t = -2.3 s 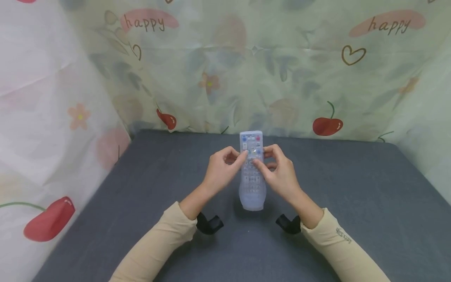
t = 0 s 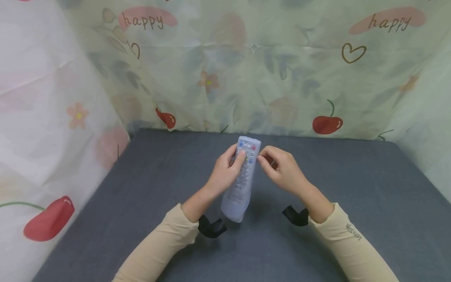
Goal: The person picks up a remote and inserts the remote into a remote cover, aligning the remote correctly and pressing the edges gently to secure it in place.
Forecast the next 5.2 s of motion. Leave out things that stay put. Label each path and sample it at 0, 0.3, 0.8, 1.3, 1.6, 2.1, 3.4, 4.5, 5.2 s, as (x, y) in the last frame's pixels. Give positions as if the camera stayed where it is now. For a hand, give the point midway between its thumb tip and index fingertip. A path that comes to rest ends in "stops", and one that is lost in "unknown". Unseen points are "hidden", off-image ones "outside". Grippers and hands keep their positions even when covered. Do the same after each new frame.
white remote control: (242, 174) (243, 175) (241, 174) (240, 171) (243, 170) (250, 171) (249, 171) (251, 166) (250, 166)
translucent silicone remote cover: (240, 181) (242, 181) (240, 180) (239, 177) (242, 176) (250, 177) (248, 177) (251, 173) (251, 172)
left hand: (244, 148) (245, 149) (243, 146) (240, 145) (243, 144) (240, 150) (238, 158) (243, 156) (242, 146)
right hand: (257, 160) (258, 161) (257, 162) (245, 164) (250, 161) (256, 162) (254, 163) (257, 155) (250, 159)

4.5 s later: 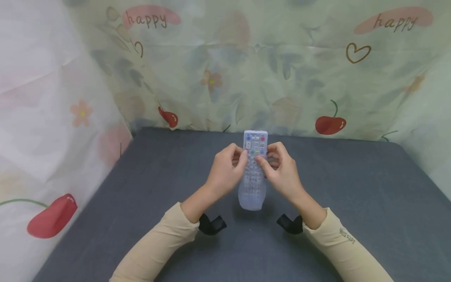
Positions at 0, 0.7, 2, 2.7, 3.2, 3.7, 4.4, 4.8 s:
white remote control: (254, 166) (252, 166) (252, 156) (249, 190) (249, 183) (248, 182) (246, 181) (250, 186)
translucent silicone remote cover: (253, 173) (253, 172) (252, 158) (249, 201) (250, 191) (247, 190) (244, 189) (249, 194)
left hand: (246, 155) (245, 146) (250, 163) (247, 157) (245, 152) (247, 152) (250, 157) (254, 160)
right hand: (259, 155) (252, 158) (255, 168) (257, 173) (259, 168) (260, 167) (256, 170) (260, 164)

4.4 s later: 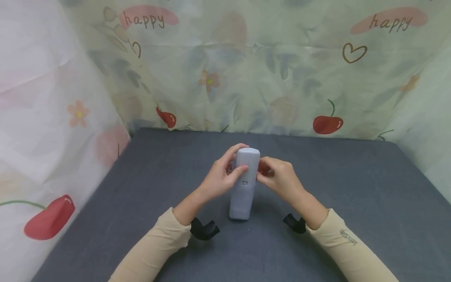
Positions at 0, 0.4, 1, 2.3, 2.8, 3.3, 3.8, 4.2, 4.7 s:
white remote control: (245, 181) (249, 185) (251, 187) (254, 192) (253, 187) (253, 182) (254, 180) stops
translucent silicone remote cover: (243, 189) (248, 193) (250, 195) (252, 200) (251, 194) (251, 189) (255, 188) stops
left hand: (248, 157) (252, 159) (255, 160) (259, 164) (257, 162) (258, 158) (254, 151) (254, 153) (241, 150)
right hand: (255, 170) (258, 164) (259, 160) (267, 153) (266, 157) (267, 157) (261, 151) (257, 153) (260, 150)

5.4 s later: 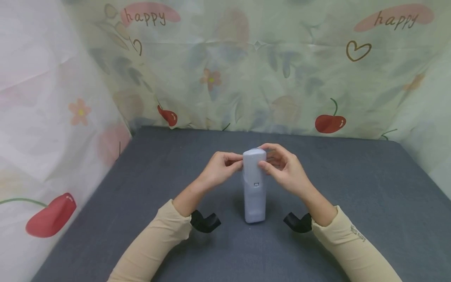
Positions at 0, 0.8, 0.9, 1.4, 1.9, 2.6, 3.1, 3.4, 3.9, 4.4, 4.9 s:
left hand: (246, 160) (248, 162) (248, 162) (245, 158) (244, 155) (247, 162) (245, 163) (246, 163) (250, 163) (245, 154) (243, 151)

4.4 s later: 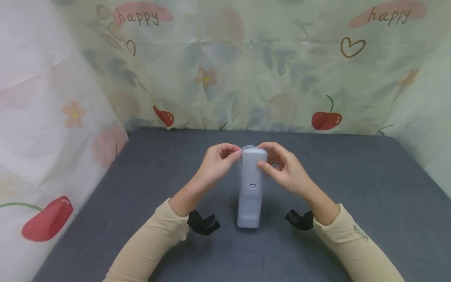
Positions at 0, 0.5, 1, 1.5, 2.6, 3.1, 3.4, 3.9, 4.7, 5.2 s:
translucent silicone remote cover: (250, 191) (244, 189) (244, 187) (245, 185) stops
right hand: (256, 157) (250, 159) (252, 158) (253, 154) (261, 144) (260, 147) (260, 148) (260, 146) (253, 150) (252, 151)

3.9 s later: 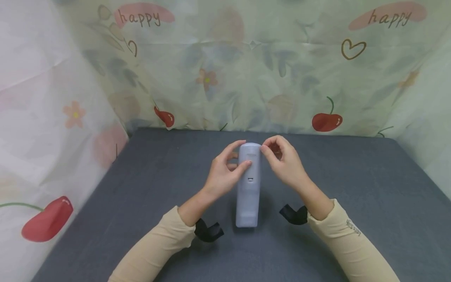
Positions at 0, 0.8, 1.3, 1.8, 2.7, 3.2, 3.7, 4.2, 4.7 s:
white remote control: (249, 183) (248, 184) (249, 185) (249, 183) (250, 160) (243, 158) (251, 158) (251, 157) (257, 159)
translucent silicone remote cover: (249, 186) (248, 186) (248, 186) (249, 185) (250, 160) (243, 159) (251, 159) (251, 158) (257, 160)
left hand: (248, 151) (246, 149) (247, 153) (247, 151) (243, 158) (241, 160) (248, 160) (246, 159) (249, 168)
right hand: (261, 147) (253, 151) (252, 152) (253, 151) (255, 163) (253, 170) (255, 164) (255, 164) (261, 162)

